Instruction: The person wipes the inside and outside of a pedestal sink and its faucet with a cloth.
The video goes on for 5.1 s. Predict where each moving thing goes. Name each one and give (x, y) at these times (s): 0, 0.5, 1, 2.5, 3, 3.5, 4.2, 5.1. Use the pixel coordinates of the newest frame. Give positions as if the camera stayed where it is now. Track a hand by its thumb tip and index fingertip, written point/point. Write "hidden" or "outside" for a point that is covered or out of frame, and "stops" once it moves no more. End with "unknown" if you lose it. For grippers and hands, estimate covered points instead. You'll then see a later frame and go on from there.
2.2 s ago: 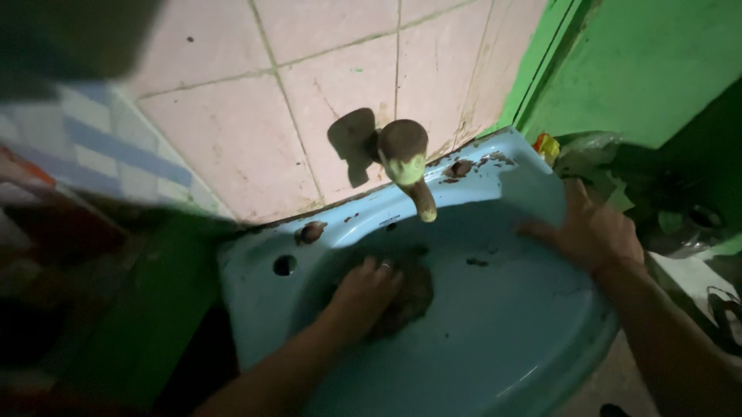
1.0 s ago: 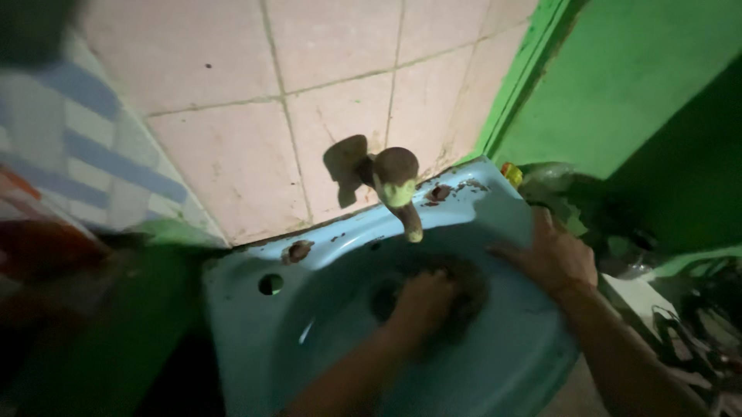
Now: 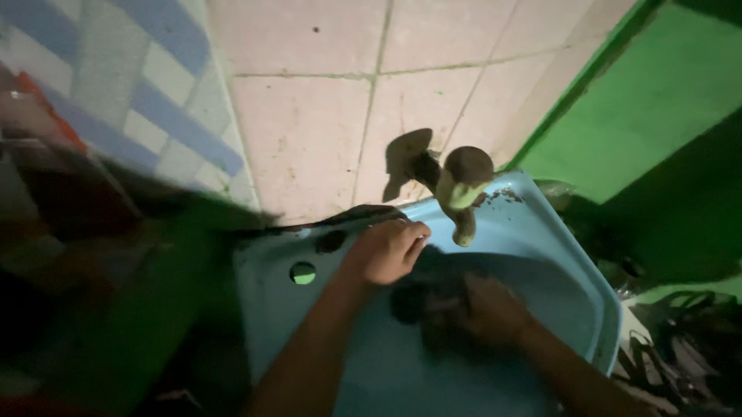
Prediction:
grey-brown cleaning cloth: (452, 322) (457, 302) (469, 301) (453, 314) (475, 331) (390, 312) (392, 306) (413, 285)
left hand: (425, 240)/(426, 236) (419, 223)/(418, 222) (421, 228)/(420, 227) (420, 224)/(415, 225) (422, 219)/(420, 218) (421, 221)/(418, 223) (413, 214)/(408, 208) (414, 215)/(411, 209)
right hand: (452, 314)/(460, 289) (469, 304)/(476, 288) (480, 310)/(480, 283) (451, 336)/(455, 320) (481, 351)/(478, 326) (372, 315)/(373, 289) (393, 303)/(397, 287) (424, 270)/(430, 254)

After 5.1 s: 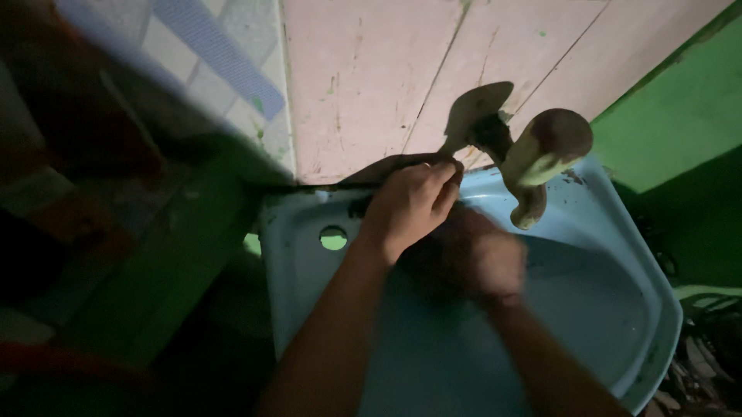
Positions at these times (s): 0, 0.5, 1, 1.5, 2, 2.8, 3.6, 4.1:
grey-brown cleaning cloth: (441, 257) (408, 279) (406, 281) (450, 248) (483, 225) (437, 247) (565, 201) (609, 197)
left hand: (457, 180)/(454, 173) (459, 184)/(448, 183) (466, 171)/(459, 166) (464, 182)/(466, 173) (465, 178)/(466, 167) (463, 174)/(465, 167) (459, 180)/(461, 176) (467, 187)/(462, 188)
right hand: (454, 242)/(462, 225) (428, 264)/(432, 265) (413, 253)/(417, 228) (455, 226)/(466, 197) (523, 201)/(525, 197) (432, 235)/(451, 196) (551, 189)/(563, 184) (631, 199)/(643, 191)

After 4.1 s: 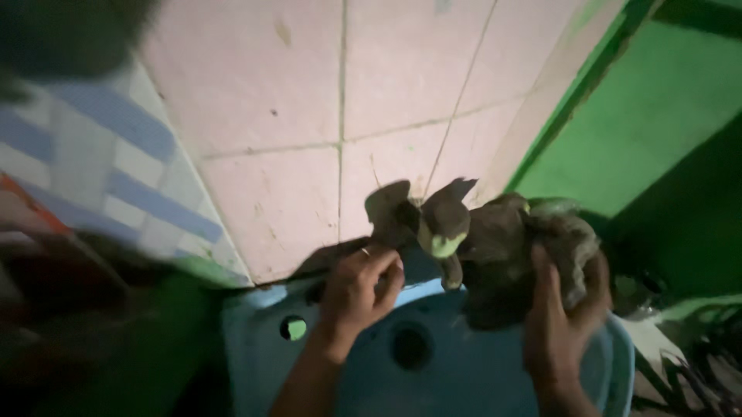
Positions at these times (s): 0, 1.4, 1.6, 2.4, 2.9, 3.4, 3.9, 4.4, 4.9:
grey-brown cleaning cloth: (522, 253) (423, 268) (407, 285) (439, 285) (423, 285) (453, 290) (407, 282) (466, 270) (415, 295)
left hand: (399, 264)/(396, 264) (399, 257)/(397, 255) (394, 253)/(395, 252) (378, 257)/(379, 261) (393, 264)/(391, 261) (387, 260)/(394, 260) (367, 257)/(384, 256) (384, 261)/(385, 246) (389, 258)/(385, 244)
right hand: (534, 254)/(550, 242) (447, 275)/(470, 266) (419, 279)/(451, 260) (422, 282)/(419, 266) (424, 282)/(439, 261) (444, 284)/(425, 269) (423, 277)/(450, 271) (448, 270)/(429, 259) (436, 302)/(456, 256)

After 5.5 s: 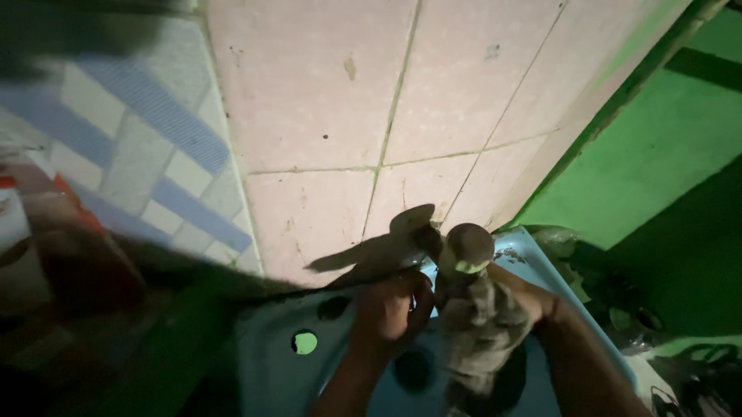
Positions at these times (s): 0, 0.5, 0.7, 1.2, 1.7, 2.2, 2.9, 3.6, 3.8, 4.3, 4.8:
grey-brown cleaning cloth: (481, 334) (436, 316) (440, 329) (492, 332) (439, 319) (451, 335) (444, 335) (484, 345) (478, 342) (526, 361) (468, 329)
left hand: (429, 292)/(426, 288) (430, 295)/(422, 293) (420, 295)/(421, 286) (432, 291)/(421, 295) (409, 275)/(412, 274) (421, 288)/(421, 292) (398, 271)/(396, 255) (463, 341)/(460, 312) (456, 319)/(451, 313) (465, 331)/(454, 322) (474, 262)/(462, 220)
right hand: (465, 296)/(457, 286) (439, 302)/(455, 293) (447, 314)/(444, 297) (475, 313)/(454, 293) (436, 315)/(469, 285) (446, 310)/(451, 280) (441, 321)/(461, 296) (487, 354)/(487, 317) (476, 357)/(482, 315) (597, 336)/(562, 305) (488, 325)/(486, 296)

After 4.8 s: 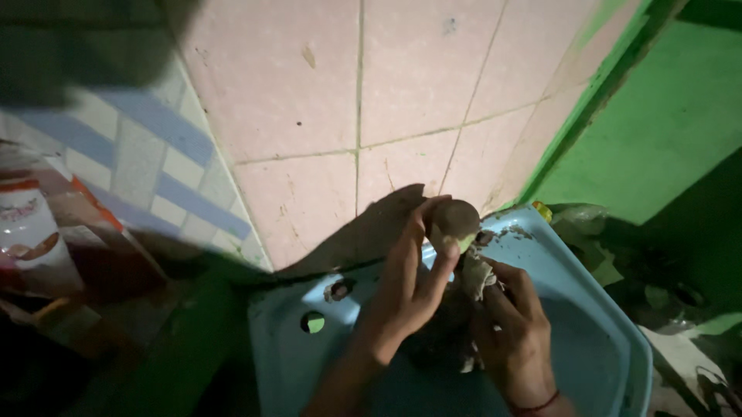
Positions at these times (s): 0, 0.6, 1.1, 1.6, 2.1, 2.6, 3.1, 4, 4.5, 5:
grey-brown cleaning cloth: (461, 307) (466, 336) (470, 328) (495, 330) (476, 286) (470, 273) (473, 282) (475, 287) (450, 271) (433, 276)
left hand: (451, 240)/(445, 202) (459, 246)/(462, 219) (473, 254)/(469, 226) (464, 266)/(465, 232) (483, 261)/(464, 231) (474, 251)/(466, 218) (484, 241)/(472, 231) (484, 250)/(472, 236) (483, 259)/(473, 238) (464, 239)/(468, 246)
right hand: (481, 302)/(477, 275) (481, 338)/(480, 318) (485, 323)/(483, 298) (489, 325)/(483, 302) (498, 283)/(476, 254) (501, 247)/(478, 226) (498, 274)/(487, 245) (493, 272)/(480, 253) (460, 259)/(456, 235) (423, 216)/(423, 192)

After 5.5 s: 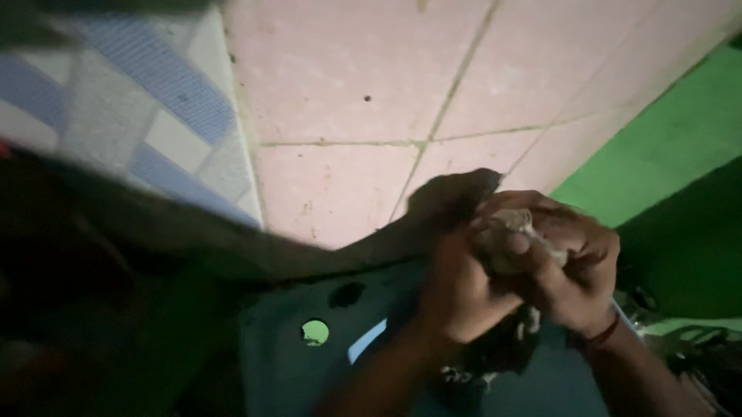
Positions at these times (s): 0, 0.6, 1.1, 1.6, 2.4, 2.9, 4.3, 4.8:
grey-brown cleaning cloth: (508, 284) (488, 301) (473, 280) (507, 351) (556, 389) (556, 386) (554, 354) (571, 383)
left hand: (540, 280)/(523, 236) (525, 277)/(511, 239) (504, 249)/(505, 220) (505, 245)/(510, 224) (498, 225)/(480, 196) (478, 210)/(499, 213) (527, 236)/(511, 218) (519, 235)/(502, 208)
right hand: (513, 242)/(497, 244) (479, 260)/(481, 247) (465, 256)/(462, 230) (492, 216)/(486, 198) (520, 270)/(515, 234) (527, 288)/(535, 238) (573, 307)/(558, 272) (598, 308)/(579, 269)

